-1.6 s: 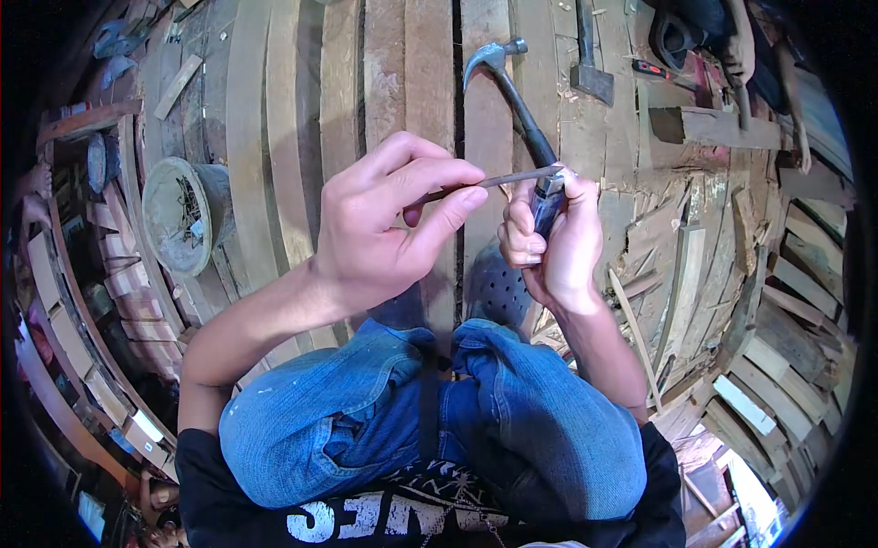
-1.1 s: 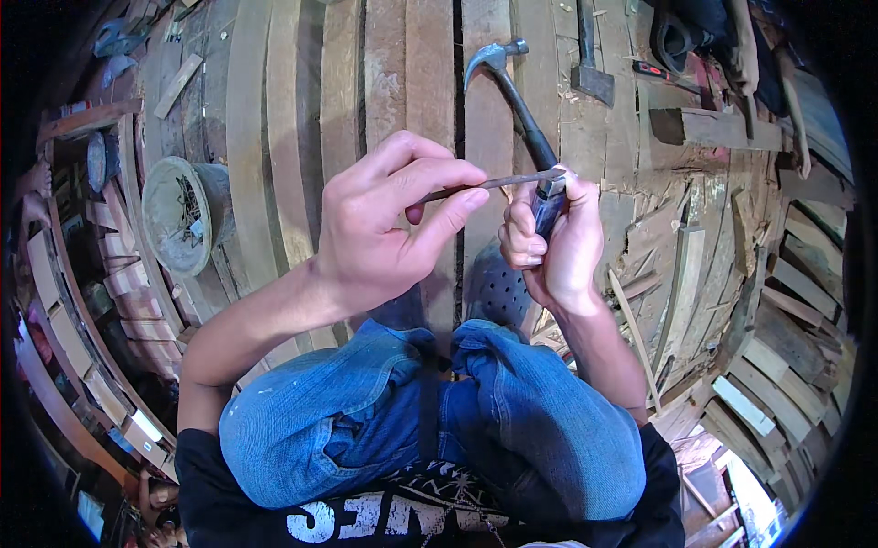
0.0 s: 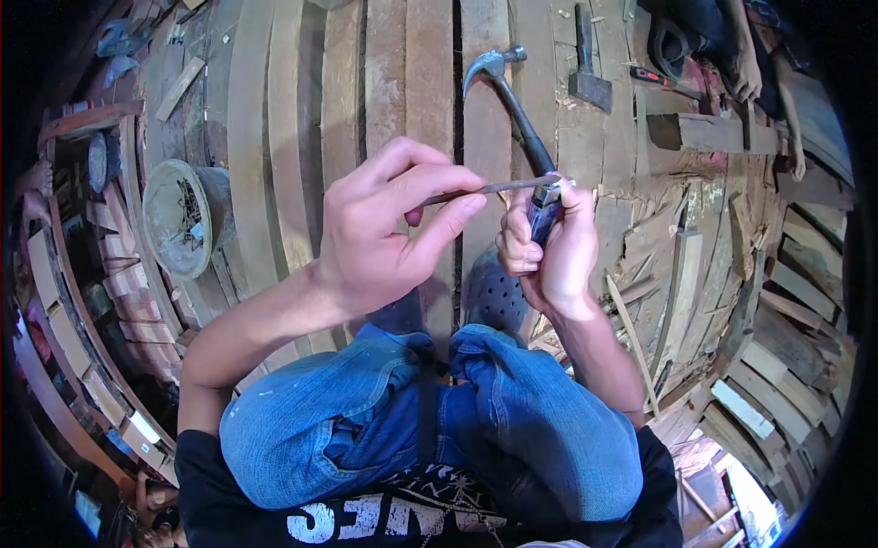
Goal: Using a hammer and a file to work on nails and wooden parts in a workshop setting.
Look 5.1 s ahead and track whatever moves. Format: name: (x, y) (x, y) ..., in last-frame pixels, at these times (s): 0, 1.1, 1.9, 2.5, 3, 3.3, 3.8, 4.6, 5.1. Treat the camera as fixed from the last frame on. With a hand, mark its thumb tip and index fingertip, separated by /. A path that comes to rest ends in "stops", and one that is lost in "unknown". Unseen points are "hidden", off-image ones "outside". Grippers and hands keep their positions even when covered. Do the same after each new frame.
thin metal file: (491, 188) (395, 156) (412, 163) (426, 169) (418, 164) (416, 162) (405, 163) (395, 183) (397, 181)
dark blue lighter: (543, 214) (461, 222) (466, 224) (509, 213) (511, 209) (514, 208) (511, 203) (493, 212) (486, 215)
left hand: (470, 203)/(473, 180) (379, 163)/(393, 186) (392, 176)/(398, 188) (421, 181)/(424, 186) (415, 176)/(420, 180) (414, 175)/(416, 179) (400, 172)/(407, 180) (390, 192)/(394, 193) (390, 189)/(395, 193)
right hand: (563, 176)/(523, 214) (457, 232)/(467, 222) (462, 233)/(472, 225) (497, 219)/(516, 208) (506, 211)/(521, 208) (507, 214)/(521, 211) (505, 209)/(522, 206) (495, 222)/(510, 223) (487, 226)/(500, 226)

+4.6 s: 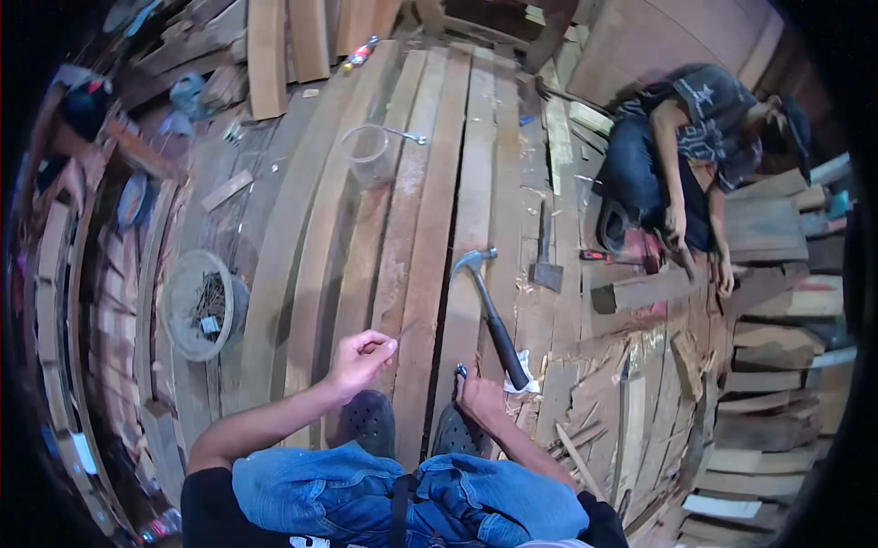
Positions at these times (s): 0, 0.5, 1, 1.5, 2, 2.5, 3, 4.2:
thin metal file: (398, 340) (398, 339) (403, 338) (404, 336) (412, 297) (444, 332) (453, 347) (457, 347)
dark blue lighter: (461, 373) (455, 375) (456, 376) (457, 376) (480, 354) (497, 364) stops
left hand: (394, 345)/(396, 347) (393, 343)/(395, 347) (396, 343)/(397, 348) (395, 344)/(396, 349) (402, 310)/(405, 313) (430, 340)/(431, 334) (449, 354)/(449, 342) (448, 351)/(452, 340)
right hand: (462, 380)/(473, 382) (455, 383)/(466, 384) (455, 382)/(466, 385) (454, 384)/(467, 383) (469, 352)/(469, 361) (508, 336)/(490, 372) (502, 339)/(478, 364) (504, 340)/(481, 377)

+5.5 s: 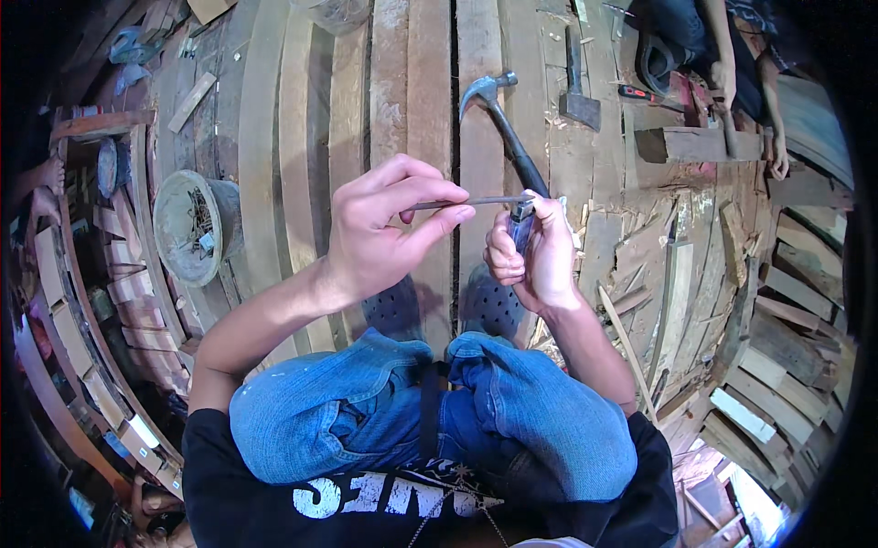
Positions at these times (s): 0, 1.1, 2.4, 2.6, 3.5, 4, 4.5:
thin metal file: (469, 201) (473, 199) (473, 199) (473, 199) (472, 199) (471, 190) (386, 122)
dark blue lighter: (520, 227) (521, 227) (521, 225) (521, 225) (521, 222) (520, 213) (633, 282)
left hand: (461, 210)/(461, 195) (460, 209)/(460, 194) (460, 206)/(462, 191) (460, 207)/(461, 192) (460, 201)/(458, 193) (458, 191)/(456, 186) (356, 129)/(364, 144)
right hand: (536, 188)/(507, 239) (537, 189)/(507, 241) (537, 189)/(506, 236) (537, 189)/(505, 234) (537, 186)/(509, 238) (535, 177)/(514, 233) (646, 237)/(630, 288)

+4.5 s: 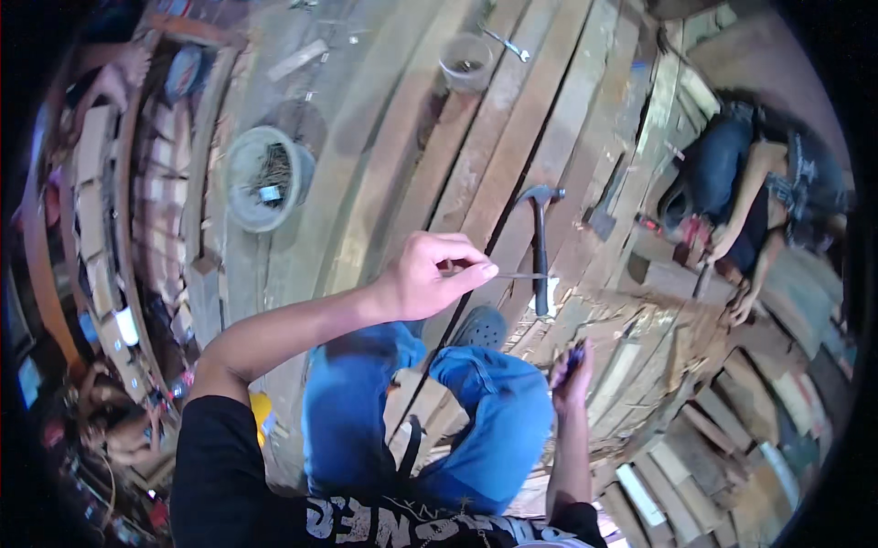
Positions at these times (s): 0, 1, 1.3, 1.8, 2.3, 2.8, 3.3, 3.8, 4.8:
thin metal file: (499, 274) hidden hidden hidden hidden hidden hidden outside (517, 195)

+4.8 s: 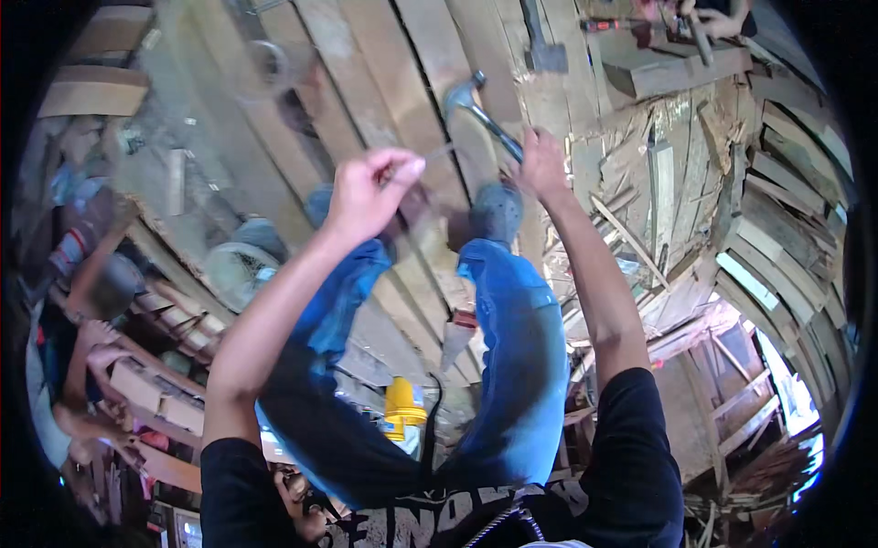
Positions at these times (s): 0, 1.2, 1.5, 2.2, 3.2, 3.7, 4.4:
thin metal file: (424, 158) hidden hidden hidden hidden hidden outside
right hand: (513, 162)/(526, 129) outside outside unknown

